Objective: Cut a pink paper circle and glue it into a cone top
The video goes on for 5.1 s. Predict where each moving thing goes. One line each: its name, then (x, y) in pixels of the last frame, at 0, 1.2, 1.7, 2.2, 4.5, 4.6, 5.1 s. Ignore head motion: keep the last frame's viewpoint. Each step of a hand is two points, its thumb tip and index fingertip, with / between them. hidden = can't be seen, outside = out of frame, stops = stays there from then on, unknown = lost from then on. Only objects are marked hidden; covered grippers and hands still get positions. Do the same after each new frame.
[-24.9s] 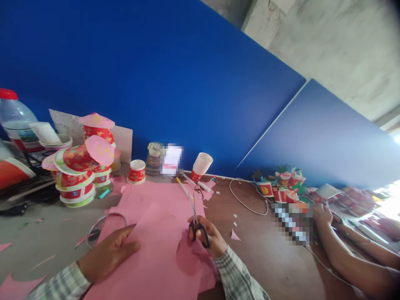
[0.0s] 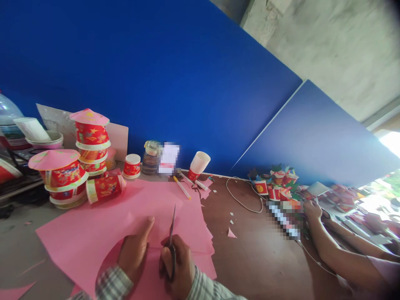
black-handled scissors: (171, 242) (169, 244) (170, 244) (171, 248) (171, 256) stops
pink paper sheet: (112, 227) (110, 227) hidden hidden (120, 211) (118, 207) (118, 205)
left hand: (151, 236)/(153, 219) (145, 243)/(147, 219) unknown
right hand: (161, 248)/(161, 247) (161, 253)/(161, 249) (161, 257)/(162, 253) (163, 261)/(164, 255) (165, 278)/(162, 261) (162, 276)/(162, 262) (163, 269)/(162, 260)

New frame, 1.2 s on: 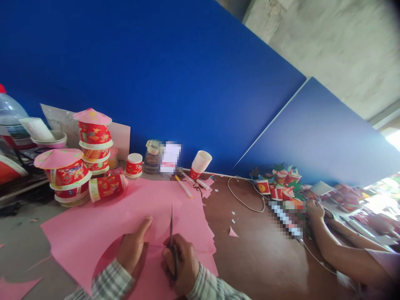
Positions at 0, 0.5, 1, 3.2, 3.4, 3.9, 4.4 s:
black-handled scissors: (171, 242) (172, 242) (174, 247) (173, 253) stops
pink paper sheet: (114, 225) hidden hidden (123, 210) (121, 205) stops
right hand: (163, 251)/(163, 247) (164, 254)/(164, 251) (166, 259)/(166, 253) (167, 276)/(165, 259) (164, 273)/(164, 259) (166, 266)/(165, 258) (166, 267)/(165, 256)

